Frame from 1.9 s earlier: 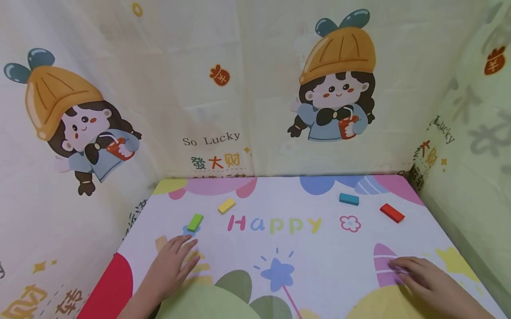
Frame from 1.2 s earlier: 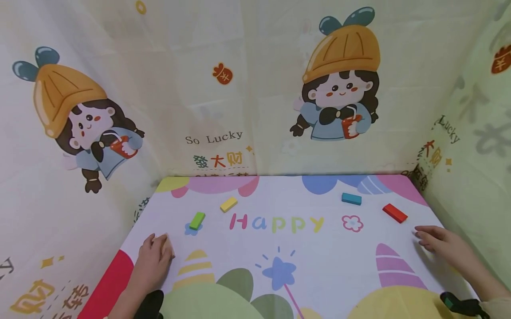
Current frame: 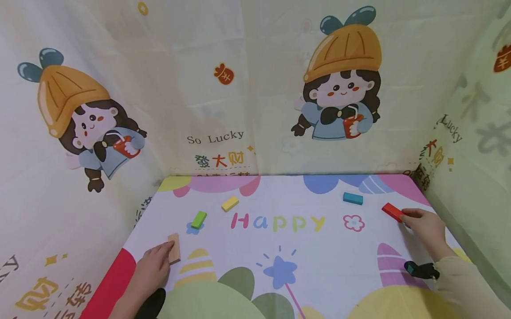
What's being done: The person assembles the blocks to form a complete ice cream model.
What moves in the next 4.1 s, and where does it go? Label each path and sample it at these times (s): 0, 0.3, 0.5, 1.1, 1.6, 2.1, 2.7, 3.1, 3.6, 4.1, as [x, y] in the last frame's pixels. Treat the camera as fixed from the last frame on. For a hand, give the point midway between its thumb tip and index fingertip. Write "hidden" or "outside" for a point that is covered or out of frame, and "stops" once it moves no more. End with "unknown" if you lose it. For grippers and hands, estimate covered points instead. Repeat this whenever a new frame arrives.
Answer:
long plain wooden block: [174, 248] [183, 250] [191, 252] [208, 255] [225, 257] [242, 260] [267, 265] [280, 266] [292, 267] [299, 267]
red block: [394, 212] [392, 213] [390, 214] [384, 217] [372, 219] [362, 219] [349, 221] [339, 223] [324, 226] [310, 230]
left hand: [168, 254] [177, 256] [185, 258] [204, 260] [221, 262] [239, 265] [264, 270] [278, 271] [289, 271] [297, 273]
right hand: [408, 216] [406, 217] [405, 218] [400, 220] [386, 221] [376, 222] [361, 224] [349, 225] [333, 228] [318, 233]

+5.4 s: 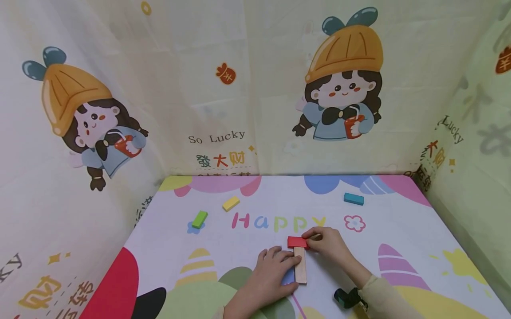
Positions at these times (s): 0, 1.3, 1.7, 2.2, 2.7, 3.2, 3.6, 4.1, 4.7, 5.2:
blue block: [354, 198] [354, 198] [354, 198] [354, 198] [354, 198] [352, 199] [348, 202] [339, 207] [325, 213] [315, 218]
right hand: [306, 244] [337, 226] [354, 217] [368, 210] [371, 201] [363, 199] [358, 201] [348, 206] [334, 213] [322, 218]

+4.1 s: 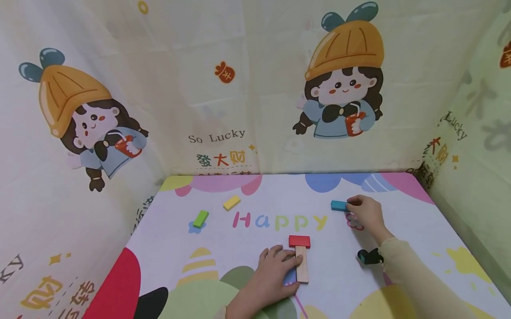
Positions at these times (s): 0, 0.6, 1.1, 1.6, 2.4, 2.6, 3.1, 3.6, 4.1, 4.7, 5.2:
blue block: [340, 206] [327, 211] [316, 217] [306, 222] [300, 230] stops
right hand: [349, 204] [335, 211] [324, 216] [315, 222] [307, 228] [307, 231] [308, 231] [303, 255] [301, 264] stops

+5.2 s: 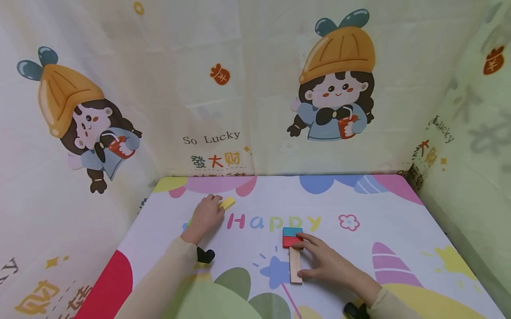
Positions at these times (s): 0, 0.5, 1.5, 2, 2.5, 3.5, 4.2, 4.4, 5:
yellow block: [227, 204] [227, 204] [233, 205] [246, 207] [255, 208] [278, 213] [288, 219] [290, 221] [292, 223]
left hand: [220, 205] [220, 207] [227, 208] [240, 211] [248, 211] [272, 215] [283, 220] [284, 222] [287, 224]

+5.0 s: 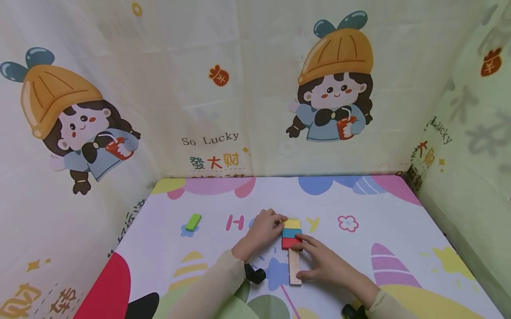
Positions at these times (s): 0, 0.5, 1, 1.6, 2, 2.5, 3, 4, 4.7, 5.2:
green block: [193, 222] [193, 222] [193, 222] [193, 222] [193, 222] [193, 222] [195, 220] [201, 219] [220, 212] [235, 209]
left hand: [286, 225] [287, 225] [287, 224] [268, 228] [238, 231] [218, 228] [192, 223] [196, 221] [215, 214] [229, 211]

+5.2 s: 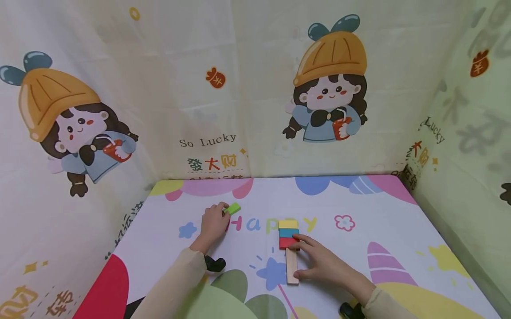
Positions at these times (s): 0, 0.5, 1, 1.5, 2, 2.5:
green block: [232, 209] [246, 208] [262, 209] [271, 211] [278, 211] [282, 213]
left hand: [227, 212] [242, 210] [257, 210] [267, 212] [274, 213] [278, 214]

